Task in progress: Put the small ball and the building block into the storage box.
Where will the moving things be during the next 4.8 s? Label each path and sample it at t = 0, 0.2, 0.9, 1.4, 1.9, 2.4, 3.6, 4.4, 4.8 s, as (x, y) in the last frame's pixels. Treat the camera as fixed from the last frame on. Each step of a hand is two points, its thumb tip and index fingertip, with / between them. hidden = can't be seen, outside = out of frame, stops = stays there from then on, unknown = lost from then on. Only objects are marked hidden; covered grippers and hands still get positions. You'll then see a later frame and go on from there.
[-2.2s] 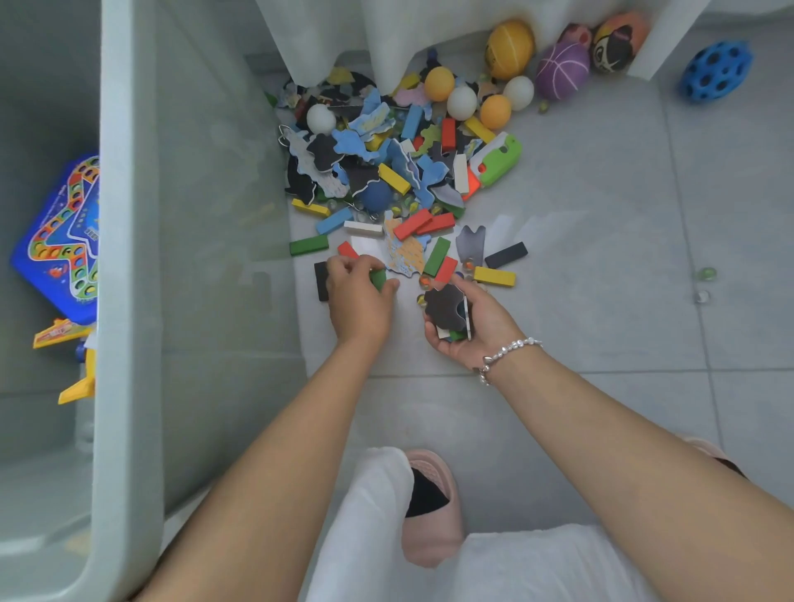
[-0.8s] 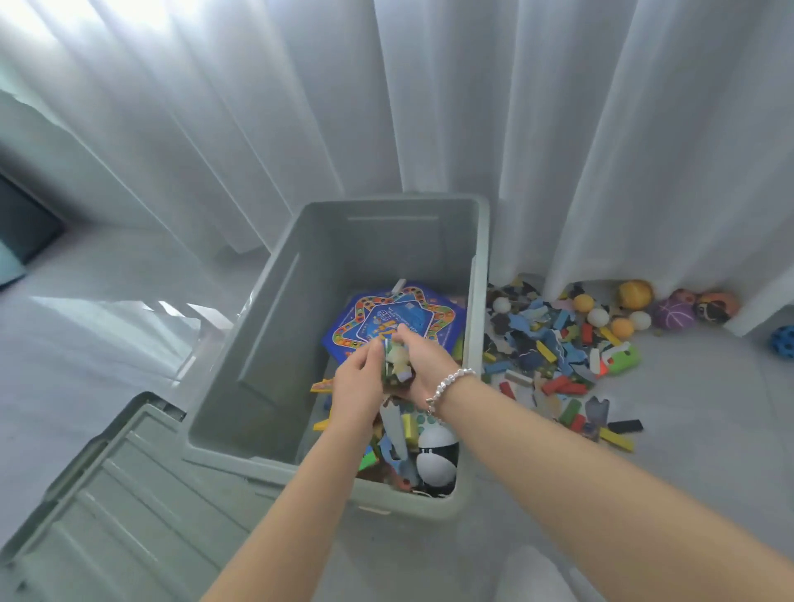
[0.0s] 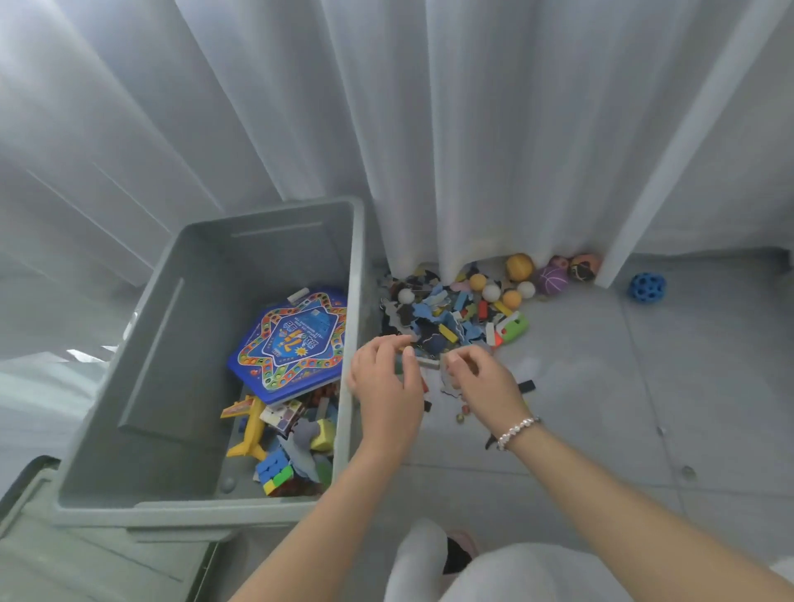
yellow block: hidden hidden (513, 402) (513, 399) (526, 390) (533, 392) (524, 409) (299, 341) hidden
black block: (525, 387) (525, 387) (525, 387) (528, 389) (536, 385) (543, 396) hidden hidden hidden
bunch of red blocks: (471, 364) (471, 364) (471, 364) (476, 373) (463, 393) (473, 395) (464, 423) (296, 387) (311, 429)
small toy figure: hidden hidden hidden (512, 411) (512, 411) (512, 411) (513, 408) (285, 348) hidden
left hand: (404, 346)/(412, 337) (461, 354)/(468, 350) (483, 371)/(476, 351) (486, 369)/(481, 359) (486, 389)/(474, 385) (484, 390)/(474, 378) (466, 398)/(480, 397) (262, 370)/(275, 366) (262, 383)/(262, 365)
right hand: (450, 349)/(445, 358) (496, 369)/(492, 376) (496, 402)/(509, 378) (515, 400)/(519, 389) (522, 396)/(531, 384) (529, 396)/(535, 393) (506, 411)/(519, 406) (278, 358)/(287, 343) (299, 374)/(293, 361)

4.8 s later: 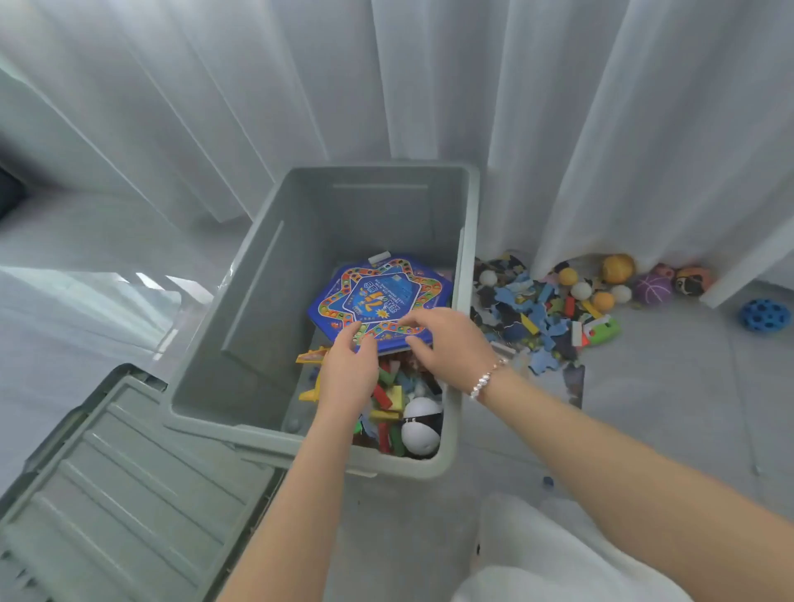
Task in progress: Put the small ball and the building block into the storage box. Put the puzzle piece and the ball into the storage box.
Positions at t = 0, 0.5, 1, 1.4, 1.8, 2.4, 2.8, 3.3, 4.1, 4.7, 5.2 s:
bunch of blue and black puzzle pieces: (506, 308) (506, 308) (506, 308) (519, 311) (517, 315) (533, 304) (564, 298) (572, 205) (384, 387) hidden hidden
left hand: (368, 334)/(363, 317) (552, 318)/(560, 305) (520, 299)/(500, 285) (514, 301)/(510, 293) (506, 307)/(474, 290) (531, 299)/(519, 297) (560, 297)/(545, 292) (557, 207)/(539, 197) (358, 284)/(359, 278) (553, 249)/(552, 253) (562, 281)/(548, 277)
right hand: (406, 333)/(398, 319) (575, 346)/(573, 331) (551, 331)/(559, 313) (535, 310)/(553, 307) (538, 309)/(551, 315) (537, 306)/(542, 305) (572, 295)/(567, 294) (565, 206)/(547, 208) (388, 277)/(382, 273) (600, 273)/(593, 274) (598, 307)/(600, 297)

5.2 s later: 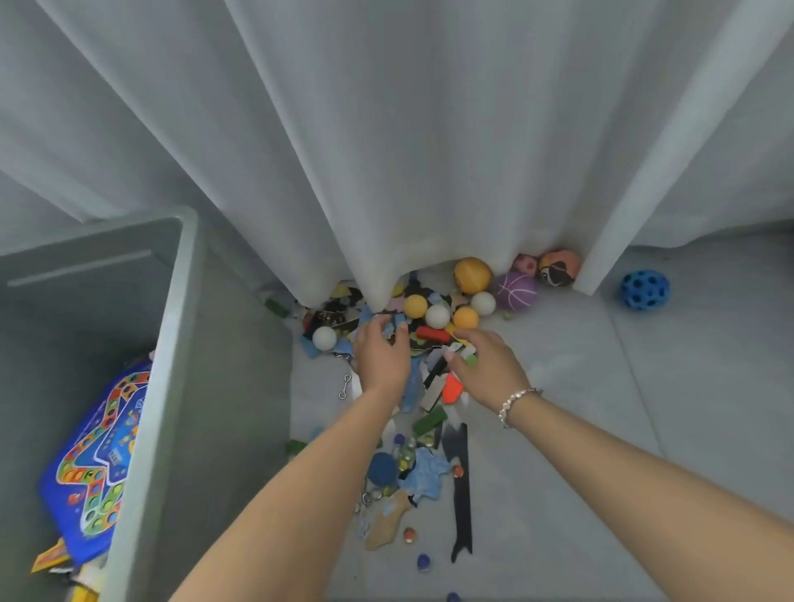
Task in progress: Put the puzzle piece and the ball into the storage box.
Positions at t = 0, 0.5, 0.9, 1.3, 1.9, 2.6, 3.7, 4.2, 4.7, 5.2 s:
orange ping-pong ball: (416, 305) hidden hidden hidden hidden hidden (288, 340) outside outside hidden
white ping-pong ball: (437, 315) (442, 333) (435, 340) (416, 344) (407, 348) (413, 357) (273, 291) (146, 462) outside hidden
orange ping-pong ball: (465, 319) (472, 323) (478, 333) hidden hidden hidden (464, 358) outside outside hidden
white ping-pong ball: (483, 303) (483, 303) (482, 312) (464, 323) (491, 369) (496, 395) (440, 294) outside outside hidden
green and orange toy gun: (460, 370) (460, 370) (460, 370) (460, 370) (469, 392) (469, 406) (404, 314) outside outside outside
red block: (433, 335) (433, 335) (433, 335) (433, 335) (432, 366) (430, 360) (279, 264) outside hidden hidden
left hand: (399, 321)/(387, 315) (452, 339)/(440, 317) (445, 344)/(434, 328) (439, 343)/(419, 331) (443, 367)/(429, 356) (441, 367)/(426, 364) (324, 263)/(307, 277) outside outside (233, 419)/(252, 408)
right hand: (447, 349)/(452, 329) (472, 332)/(479, 301) (468, 333)/(472, 320) (460, 338)/(460, 304) (476, 385)/(473, 361) (469, 410)/(488, 392) (388, 321)/(418, 307) outside outside/(14, 523) (307, 428)/(301, 406)

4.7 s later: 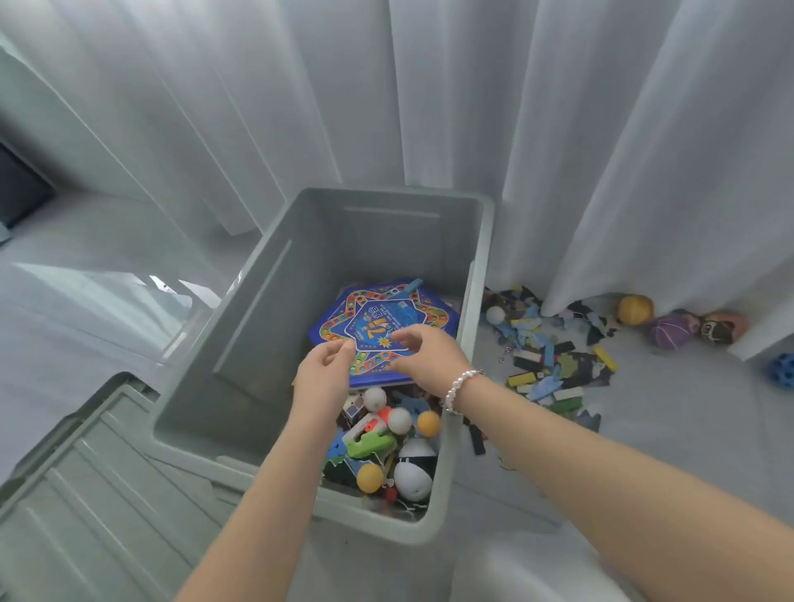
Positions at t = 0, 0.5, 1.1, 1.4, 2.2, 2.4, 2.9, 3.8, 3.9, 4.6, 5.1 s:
round blue disc: (524, 423) (524, 423) (524, 423) (524, 423) (524, 423) (524, 423) (524, 423) (524, 423) (521, 429) (533, 418) (556, 419)
white and green blocks: (560, 403) (560, 403) (560, 403) (557, 406) (563, 414) (572, 414) (572, 415) (552, 430) (543, 433) (552, 426) (576, 431)
bunch of blocks and blue puzzle piece: (538, 383) (538, 383) (538, 383) (550, 385) (536, 382) (533, 379) (528, 386) (502, 410) (501, 413) (491, 406) (506, 403)
left hand: (351, 336)/(353, 339) (556, 318)/(557, 319) (538, 384)/(515, 367) (555, 393)/(541, 372) (535, 391)/(522, 385) (536, 384)/(521, 382) (536, 385)/(531, 379) (507, 399)/(509, 400) (508, 399)/(509, 402) (509, 408)/(503, 400) (517, 412)/(509, 404)
right hand: (390, 362)/(389, 334) (589, 340)/(582, 329) (585, 403)/(584, 387) (573, 406)/(572, 383) (564, 408)/(573, 398) (572, 408)/(586, 404) (570, 406)/(579, 401) (545, 420)/(542, 417) (527, 424)/(533, 417) (535, 411)/(544, 410) (554, 408)/(567, 414)

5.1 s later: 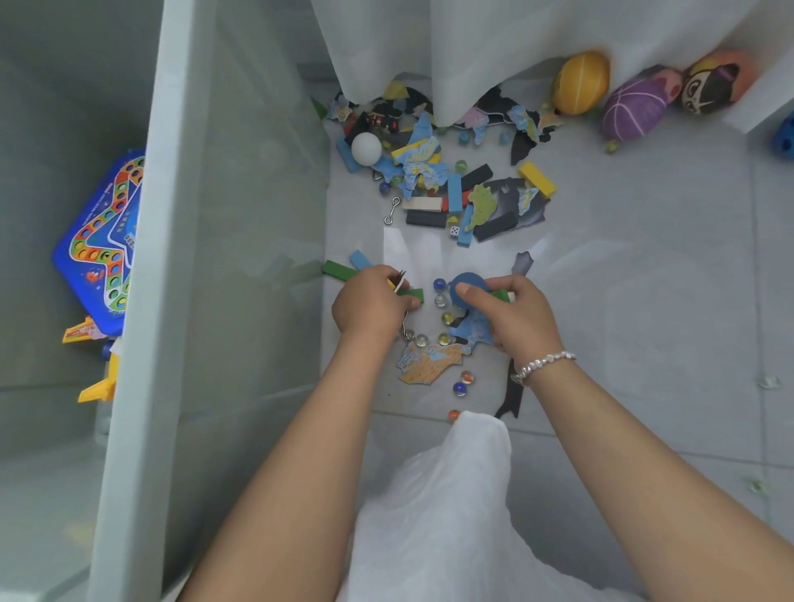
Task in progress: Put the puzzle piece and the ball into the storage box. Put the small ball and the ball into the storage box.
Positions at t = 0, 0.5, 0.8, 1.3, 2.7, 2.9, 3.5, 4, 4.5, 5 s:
round blue disc: (468, 290) (474, 290) (482, 267) (223, 108) outside hidden hidden hidden hidden hidden
white and green blocks: (501, 297) (507, 295) (522, 270) (284, 123) hidden hidden hidden hidden hidden hidden
bunch of blocks and blue puzzle piece: (397, 284) (394, 274) (386, 275) outside hidden hidden hidden hidden hidden hidden
green block: (412, 295) (418, 282) (415, 258) outside hidden hidden hidden hidden hidden hidden
orange marble: (454, 416) (454, 416) (454, 416) (454, 416) (454, 416) (454, 416) (454, 416) (476, 425) (498, 432) (498, 432)
clear marble: hidden hidden hidden hidden hidden hidden (490, 539) (490, 539) (494, 528) (499, 518)
left hand: (416, 293)/(405, 284) (423, 284)/(407, 280) (419, 248)/(409, 259) outside (438, 320)/(455, 297) (457, 375)/(459, 364) (463, 421)/(462, 407) (481, 429)/(477, 421) (485, 429)/(485, 416) (471, 424)/(466, 414)
right hand: (458, 279)/(480, 283) (467, 277)/(489, 282) (479, 252)/(485, 251) (129, 95)/(100, 20) (476, 356)/(457, 341) (485, 383)/(473, 369) (462, 464)/(469, 442) (494, 461)/(509, 459) (503, 511)/(512, 499) (487, 513)/(490, 503)

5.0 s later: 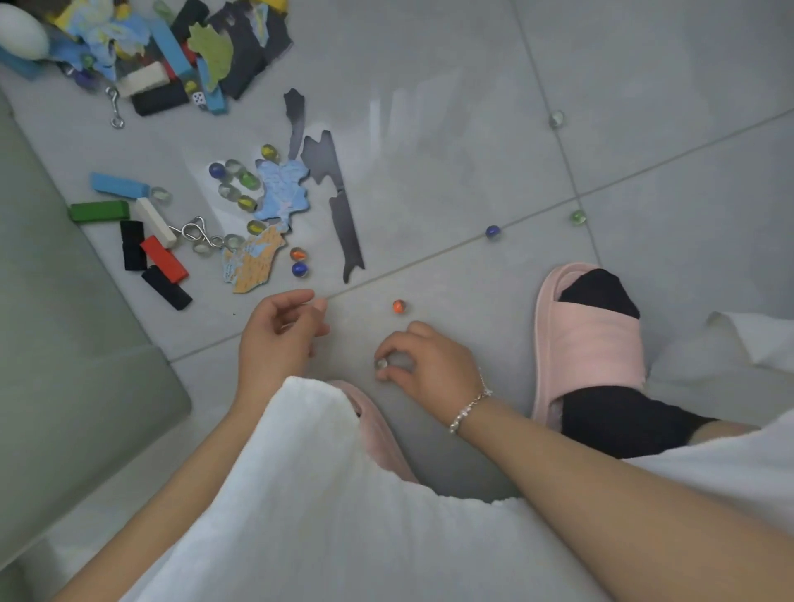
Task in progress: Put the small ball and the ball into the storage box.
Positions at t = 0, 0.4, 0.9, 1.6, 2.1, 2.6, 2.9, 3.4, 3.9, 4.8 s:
clear marble: (382, 364) (445, 314) (449, 294) hidden hidden hidden hidden hidden hidden hidden
blue marble: (493, 232) (493, 232) (493, 232) (493, 232) (493, 232) (716, 151) (700, 149) hidden hidden hidden
green marble: (578, 217) (578, 217) (578, 217) (578, 217) (578, 217) (577, 159) (577, 121) (565, 102) hidden hidden
clear marble: (557, 119) (557, 119) (557, 119) (557, 119) (557, 119) (557, 119) (557, 119) (557, 119) (638, 80) hidden
left hand: (316, 297)/(309, 290) (317, 281)/(290, 240) (323, 269)/(316, 264) (537, 163)/(546, 145) (628, 184)/(617, 176) (598, 174)/(593, 162) (588, 125)/(582, 114) (580, 111)/(568, 93) (650, 82)/(660, 68) outside
right hand: (374, 366)/(375, 357) (437, 314)/(443, 311) (441, 295)/(449, 294) (505, 178)/(506, 178) (716, 146)/(702, 186) (754, 135)/(753, 144) (715, 143)/(723, 145) (688, 114)/(692, 135) (756, 96)/(792, 117) outside

